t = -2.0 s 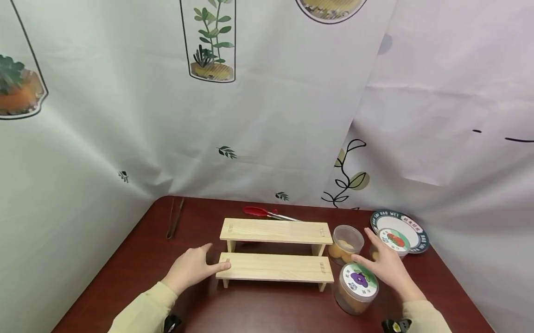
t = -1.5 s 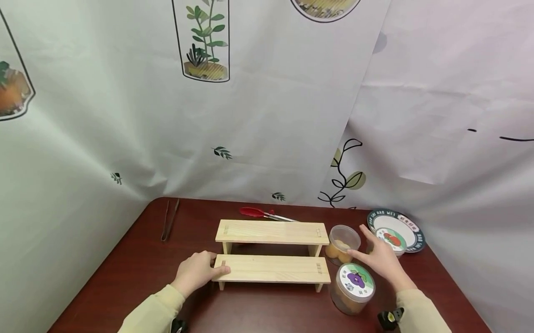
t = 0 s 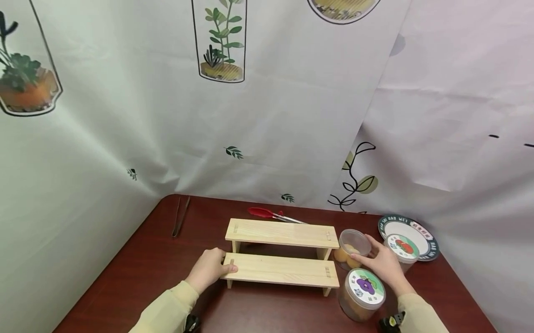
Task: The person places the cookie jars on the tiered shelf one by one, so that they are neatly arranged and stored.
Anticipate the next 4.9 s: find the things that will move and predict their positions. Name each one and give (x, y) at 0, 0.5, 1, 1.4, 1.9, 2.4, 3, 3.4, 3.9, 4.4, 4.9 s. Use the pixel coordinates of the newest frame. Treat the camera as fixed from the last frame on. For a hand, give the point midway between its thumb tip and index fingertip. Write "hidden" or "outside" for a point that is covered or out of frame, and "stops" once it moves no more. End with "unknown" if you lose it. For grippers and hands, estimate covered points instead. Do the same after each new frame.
clear unlabeled cookie jar: (352, 248) (359, 244) (365, 236) (361, 232) (347, 228) (323, 223) (294, 218) (275, 217) (264, 216) stops
right hand: (358, 248) (368, 241) (376, 234) (371, 229) (357, 225) (330, 219) (299, 212) (278, 211) (265, 210) (265, 210) (273, 212)

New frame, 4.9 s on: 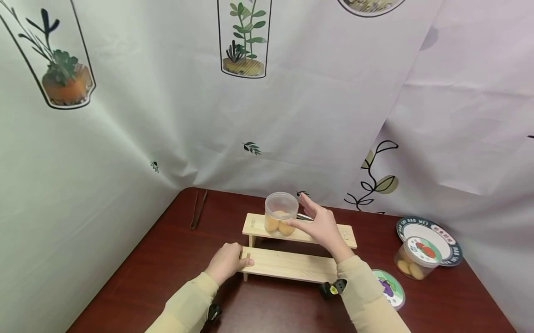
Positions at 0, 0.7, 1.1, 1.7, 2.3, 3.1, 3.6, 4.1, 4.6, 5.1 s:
right hand: (292, 209) (319, 214) (334, 219) (351, 226) (386, 235) (425, 247) (442, 253) (439, 257) stops

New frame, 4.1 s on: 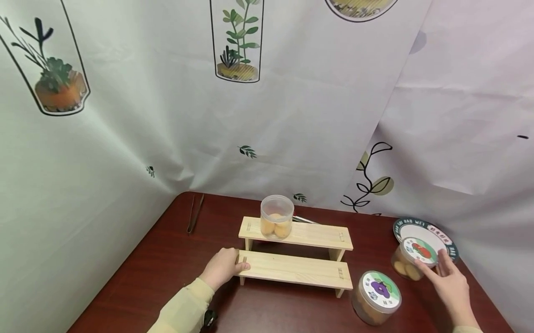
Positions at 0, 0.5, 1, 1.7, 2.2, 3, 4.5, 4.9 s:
cookie jar with red tomato lid: (414, 258) (413, 257) (414, 258) (412, 258) (413, 258) (406, 243) (372, 230) (362, 227)
right hand: (435, 257) (432, 258) (431, 258) (428, 258) (428, 258) (421, 244) (384, 225) (372, 223)

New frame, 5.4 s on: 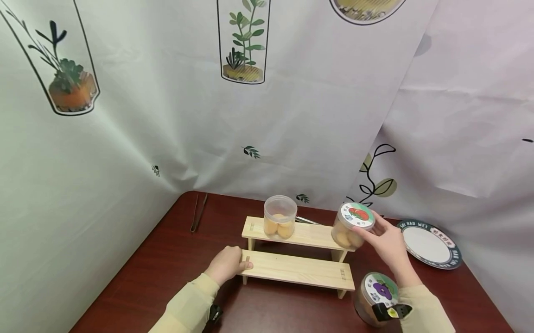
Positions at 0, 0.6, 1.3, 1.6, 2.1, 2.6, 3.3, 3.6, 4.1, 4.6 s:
cookie jar with red tomato lid: (353, 226) (338, 223) (327, 223) stops
right hand: (363, 220) (345, 216) (332, 217) (334, 217) (346, 219) (354, 230) (373, 247) (376, 257) (378, 270) (384, 281)

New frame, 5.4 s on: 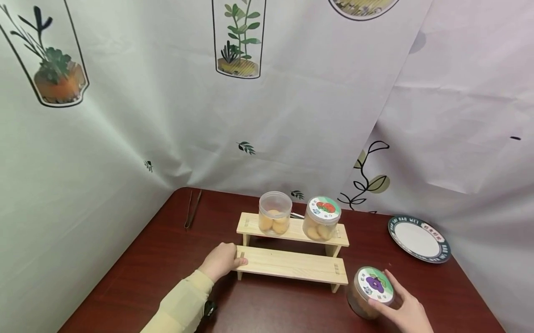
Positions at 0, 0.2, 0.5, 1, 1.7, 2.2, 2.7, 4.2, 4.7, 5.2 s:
cookie jar with purple grape lid: (370, 292) (370, 293) (370, 292) (371, 293) (372, 294) (377, 292) (375, 285) (332, 269) (315, 267) (300, 262)
right hand: (378, 288) (379, 290) (379, 290) (380, 289) (380, 288) (384, 284) (384, 276) (336, 263) (318, 260) (302, 257)

